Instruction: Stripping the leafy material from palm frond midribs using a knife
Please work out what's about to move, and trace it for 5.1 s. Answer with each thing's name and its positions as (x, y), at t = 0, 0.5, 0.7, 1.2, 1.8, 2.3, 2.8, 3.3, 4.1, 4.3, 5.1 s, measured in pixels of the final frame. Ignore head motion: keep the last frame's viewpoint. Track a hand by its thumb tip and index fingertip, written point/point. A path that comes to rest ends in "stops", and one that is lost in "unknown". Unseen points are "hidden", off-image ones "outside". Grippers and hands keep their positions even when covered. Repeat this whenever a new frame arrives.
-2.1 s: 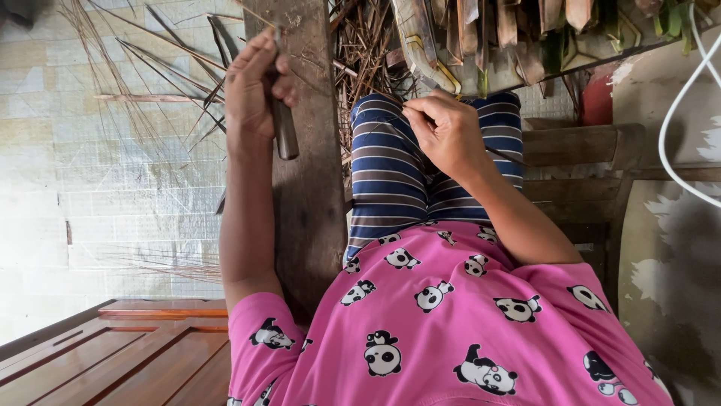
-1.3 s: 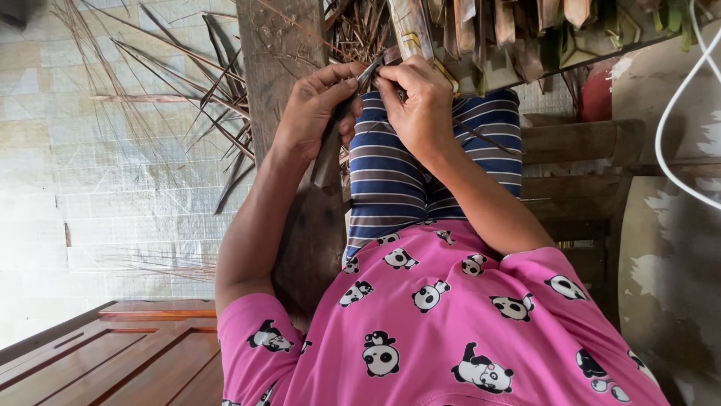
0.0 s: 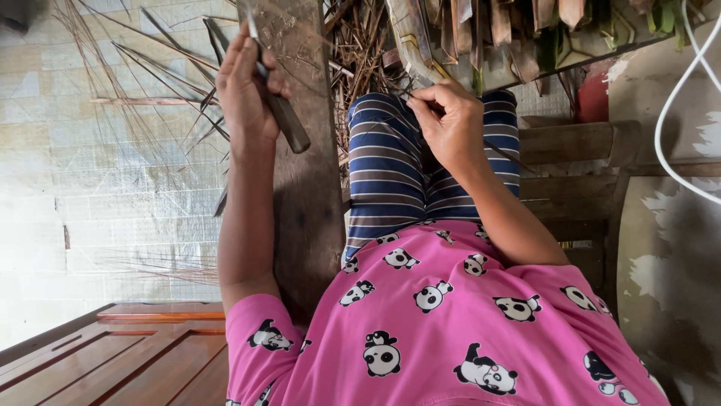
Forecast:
small knife with dark handle: (272, 90) (337, 116) (332, 115) (271, 89) (314, 105) (336, 113) (330, 111) (267, 92) (331, 111) (309, 103) (331, 112)
thin brown palm midrib: (370, 79) (368, 74) (365, 75) (362, 77) (356, 69) (356, 60) (348, 61) (352, 76) (347, 61) (345, 69) (350, 59)
left hand: (250, 45)/(249, 23) (357, 83)/(364, 76) (349, 79)/(356, 74) (252, 48)/(247, 23) (317, 60)/(323, 60) (350, 82)/(357, 77) (346, 76)/(351, 76) (251, 44)/(256, 31) (339, 73)/(347, 69) (318, 63)/(318, 57) (345, 75)/(351, 65)
right hand: (409, 99)/(414, 98) (378, 77)/(380, 77) (378, 80)/(380, 78) (390, 93)/(394, 94) (376, 88)/(379, 76) (373, 78)/(373, 72) (365, 80)/(368, 75) (380, 100)/(381, 98) (369, 71)/(374, 75) (370, 84)/(374, 86) (372, 72)/(374, 72)

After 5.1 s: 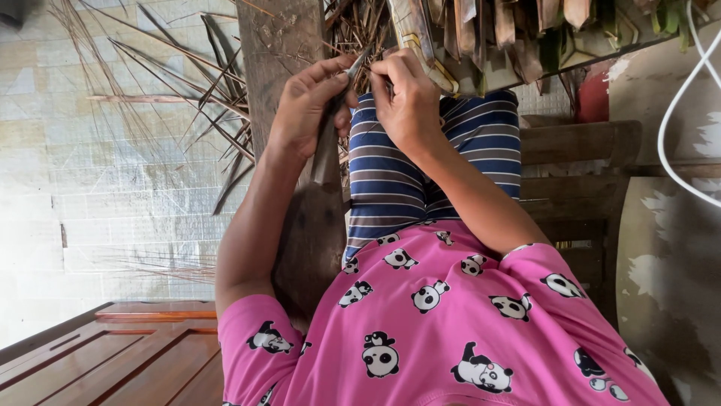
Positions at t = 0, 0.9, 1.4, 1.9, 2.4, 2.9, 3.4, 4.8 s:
small knife with dark handle: (332, 113) (296, 98) (330, 116) (330, 114) (277, 97) (335, 116) (321, 113) (328, 120)
thin brown palm midrib: (351, 59) (349, 72) (357, 65) (354, 66) (355, 74) (348, 61) (348, 68) (356, 71)
left hand: (346, 75)/(352, 65) (299, 59)/(298, 51) (346, 81)/(355, 68) (345, 76)/(350, 71) (271, 47)/(276, 31) (351, 81)/(357, 75) (335, 73)/(338, 71) (346, 85)/(356, 81)
right hand: (373, 72)/(376, 73) (386, 92)/(389, 97) (378, 80)/(381, 82) (375, 83)/(377, 82) (383, 100)/(387, 97) (362, 78)/(367, 82) (365, 88)/(366, 83) (374, 99)/(378, 102)

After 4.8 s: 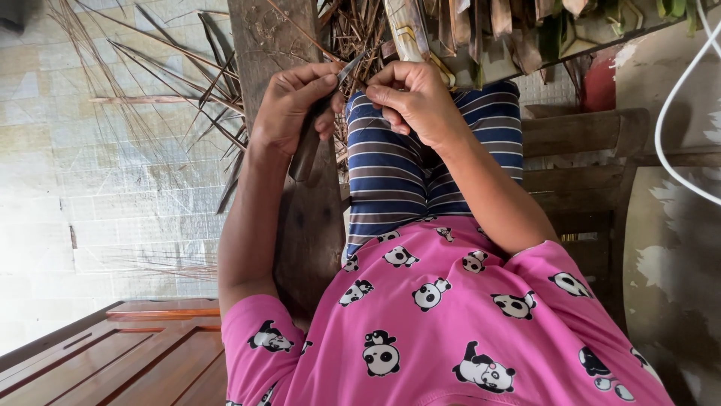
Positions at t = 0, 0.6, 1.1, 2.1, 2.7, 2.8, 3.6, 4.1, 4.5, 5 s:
small knife with dark handle: (319, 115) (271, 93) (318, 114) (276, 103) (317, 113) (304, 110) (320, 113) (276, 102) (307, 107) (324, 108)
thin brown palm midrib: (346, 64) (350, 74) (341, 60) (352, 72) (342, 63) (338, 70) (344, 62) (346, 74) (342, 67) (345, 43)
left hand: (336, 79)/(345, 74) (257, 43)/(255, 14) (334, 78)/(344, 67) (259, 44)/(269, 13) (334, 77)/(341, 69) (312, 67)/(318, 67) (338, 80)/(349, 72) (264, 47)/(274, 26) (310, 65)/(321, 58) (338, 72)/(349, 52)
right hand: (365, 92)/(369, 95) (378, 108)/(380, 109) (358, 80)/(358, 86) (385, 100)/(379, 105) (367, 87)/(364, 95) (367, 98)/(364, 105) (365, 82)/(357, 92) (379, 100)/(372, 107) (367, 103)/(360, 103) (365, 68)/(362, 70)

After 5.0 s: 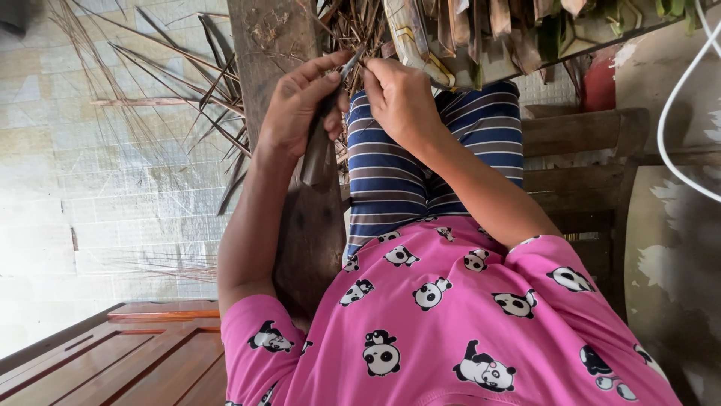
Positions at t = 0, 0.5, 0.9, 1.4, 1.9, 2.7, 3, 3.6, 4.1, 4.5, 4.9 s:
small knife with dark handle: (324, 113) (317, 112) (286, 103) (310, 110) (305, 111) (319, 114) (317, 115) (317, 115) (291, 105) (302, 108) (304, 108)
thin brown palm midrib: (345, 48) (333, 53) (328, 70) (326, 54) (325, 57) (333, 51) (333, 52) (334, 54) (329, 70) (329, 51) (324, 55)
left hand: (338, 78)/(349, 58) (332, 74)/(339, 64) (290, 59)/(297, 54) (323, 71)/(330, 58) (318, 70)/(324, 65) (334, 78)/(341, 69) (335, 80)/(343, 69) (333, 77)/(340, 70) (296, 60)/(304, 55) (309, 67)/(320, 54) (318, 71)/(324, 64)
right hand: (365, 73)/(362, 75) (354, 77)/(351, 67) (354, 97)/(355, 88) (348, 76)/(346, 64) (353, 86)/(350, 70) (350, 74)/(358, 100) (351, 77)/(353, 97) (351, 83)/(348, 98) (357, 103)/(353, 117) (349, 79)/(346, 87) (349, 88)/(348, 72)

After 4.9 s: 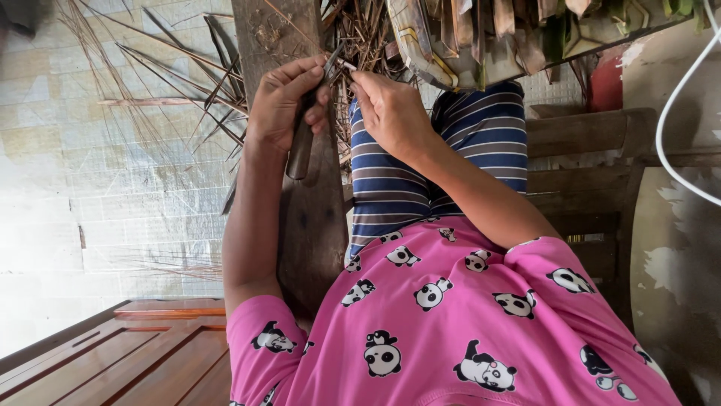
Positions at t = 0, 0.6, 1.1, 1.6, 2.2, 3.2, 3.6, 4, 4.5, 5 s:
small knife with dark handle: (308, 109) (310, 114) (277, 104) (311, 113) (313, 114) (314, 116) (279, 105) (313, 118) (286, 109) (314, 119)
thin brown palm midrib: (327, 56) (333, 58) (328, 75) (329, 62) (331, 62) (332, 64) (331, 75) (331, 65) (332, 79) (338, 65)
left hand: (321, 72)/(327, 65) (323, 77)/(335, 60) (276, 52)/(287, 45) (326, 78)/(330, 75) (329, 79)/(338, 71) (331, 82)/(341, 74) (278, 57)/(284, 40) (331, 88)/(339, 78) (289, 65)/(296, 56) (333, 87)/(343, 76)
right hand: (352, 89)/(351, 73) (359, 91)/(348, 97) (360, 106)/(354, 121) (352, 87)/(351, 102) (356, 83)/(350, 99) (355, 84)/(348, 97) (364, 101)/(355, 112) (360, 82)/(354, 100) (372, 109)/(364, 119) (365, 88)/(360, 104)

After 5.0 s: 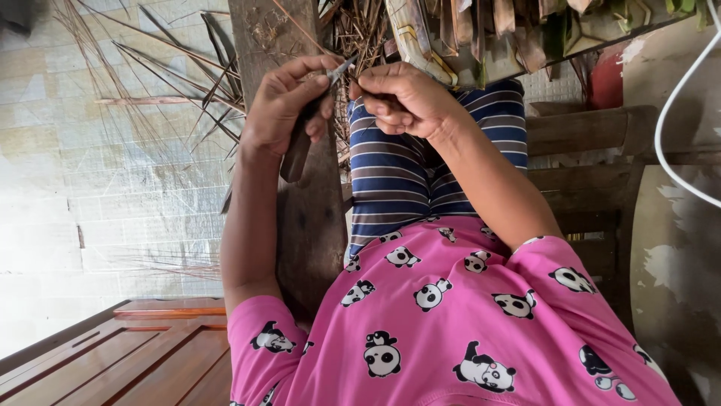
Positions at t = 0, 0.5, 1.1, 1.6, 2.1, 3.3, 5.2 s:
small knife with dark handle: (309, 114) (275, 98) (316, 111) (293, 105) (294, 104) (303, 105) hidden
thin brown palm midrib: (332, 59) (329, 69) (332, 51) (328, 62) (330, 48) (334, 51) (519, 161)
left hand: (327, 81)/(337, 70) (271, 51)/(279, 36) (332, 73)/(339, 63) (299, 62)/(303, 56) (296, 59)/(304, 37) (313, 66)/(321, 54) unknown
right hand: (360, 83)/(356, 98) (366, 99)/(362, 115) (354, 79)/(351, 82) (354, 93)/(354, 96) (356, 70)/(354, 71) (362, 66)/(361, 58) (603, 207)/(602, 200)

